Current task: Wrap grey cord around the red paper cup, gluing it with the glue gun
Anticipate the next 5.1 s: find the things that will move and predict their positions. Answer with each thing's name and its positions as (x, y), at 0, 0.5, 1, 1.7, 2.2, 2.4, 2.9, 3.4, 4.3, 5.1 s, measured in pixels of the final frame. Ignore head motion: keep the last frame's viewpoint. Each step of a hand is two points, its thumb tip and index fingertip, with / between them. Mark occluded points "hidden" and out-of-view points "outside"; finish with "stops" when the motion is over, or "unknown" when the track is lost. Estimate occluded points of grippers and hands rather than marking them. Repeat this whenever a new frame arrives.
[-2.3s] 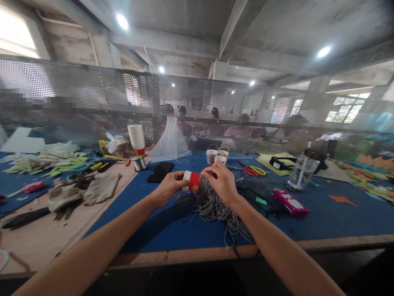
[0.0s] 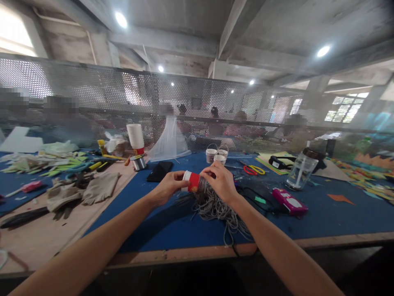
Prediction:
red paper cup: (193, 182) (194, 182) (189, 174) (191, 173) (191, 171) (190, 172) (192, 173) (189, 171) stops
blue glue gun: (234, 176) (234, 176) (234, 176) (234, 176) (234, 176) (228, 176) (230, 174) (235, 153) (227, 164) (227, 167)
left hand: (191, 184)/(192, 179) (191, 185)/(192, 179) (186, 174)/(187, 172) (187, 176)/(189, 173) (190, 173)/(189, 172) (188, 174)/(188, 173) (189, 173)/(190, 172) (187, 174)/(187, 169) stops
right hand: (200, 173)/(200, 174) (201, 171)/(200, 174) (204, 167)/(204, 171) (196, 178)/(198, 166) (224, 169)/(225, 170) (226, 174)/(230, 176) (226, 177)/(233, 184) (223, 161)/(221, 166) (207, 176)/(209, 180) (207, 179)/(213, 180)

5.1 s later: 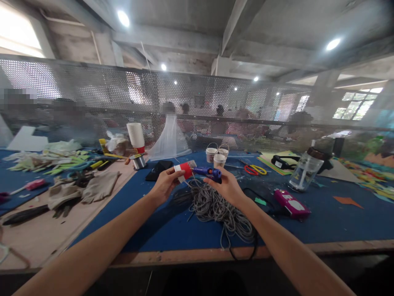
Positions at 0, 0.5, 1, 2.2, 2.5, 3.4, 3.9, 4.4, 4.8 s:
blue glue gun: (211, 173) (211, 174) (211, 174) (211, 174) (211, 174) (211, 175) (213, 172) (227, 164) (227, 173)
right hand: (204, 179)/(211, 180) (205, 179)/(212, 180) (205, 180)/(211, 180) (205, 180)/(212, 179) (205, 180)/(212, 180) (205, 180)/(214, 182) (206, 177)/(210, 174) (220, 167)/(222, 171) (224, 174)/(231, 183)

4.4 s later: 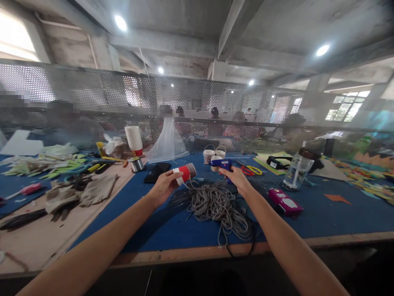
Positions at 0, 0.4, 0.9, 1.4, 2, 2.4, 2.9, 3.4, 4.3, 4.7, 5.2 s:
red paper cup: (185, 173) (185, 174) (185, 174) (183, 171) (187, 176) (189, 178) (189, 179) stops
blue glue gun: (223, 164) (223, 173) (230, 177) stops
left hand: (182, 173)/(182, 171) (182, 174)/(183, 171) (183, 175)/(183, 171) (181, 173)/(181, 169) (186, 177)/(187, 173) (188, 180)/(189, 175) (188, 181)/(190, 176) (188, 182)/(190, 177) stops
right hand: (217, 168)/(219, 171) (221, 175)/(228, 183) (220, 169)/(221, 171) (192, 176)/(193, 178) (197, 173)/(196, 172) stops

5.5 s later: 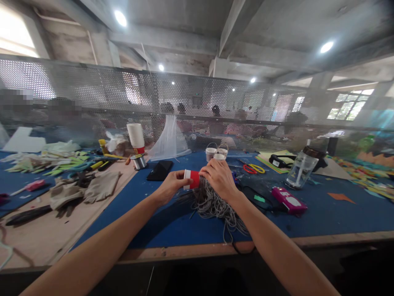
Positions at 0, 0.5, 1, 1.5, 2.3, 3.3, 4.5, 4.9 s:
red paper cup: (194, 179) (194, 179) (193, 175) (191, 173) (189, 169) stops
blue glue gun: (235, 175) (235, 175) (230, 175) (228, 174) (222, 153) (214, 167) (212, 169) (212, 170)
left hand: (193, 181)/(194, 177) (192, 182)/(194, 178) (189, 173)/(191, 173) (188, 172)/(190, 171) (185, 169)/(187, 167) stops
right hand: (199, 172)/(199, 172) (199, 171)/(200, 171) (214, 158)/(212, 160) (228, 176)/(235, 179) (223, 159)/(223, 161) (206, 173)/(210, 179) stops

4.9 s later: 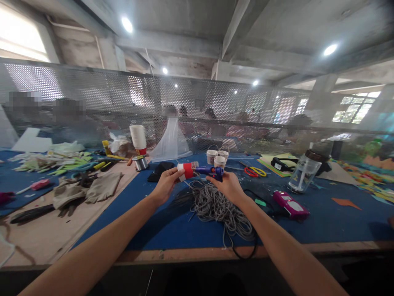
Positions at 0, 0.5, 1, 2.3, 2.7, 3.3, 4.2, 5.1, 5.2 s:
blue glue gun: (212, 172) (212, 173) (212, 173) (212, 173) (212, 174) (213, 172) (226, 170) (231, 179) (231, 179)
left hand: (186, 169)/(187, 169) (185, 169)/(187, 168) (185, 169)/(187, 169) (184, 169)/(186, 168) (184, 169)/(186, 168) (185, 169)/(187, 169) (186, 174)/(187, 171) (190, 176)/(191, 173) (190, 177)/(192, 174)
right hand: (205, 178)/(210, 180) (206, 178)/(210, 179) (206, 178)/(210, 180) (207, 179)/(211, 179) (207, 179)/(211, 177) (206, 177)/(210, 179) (222, 171)/(226, 179) (197, 184)/(201, 182) (199, 182)/(201, 182)

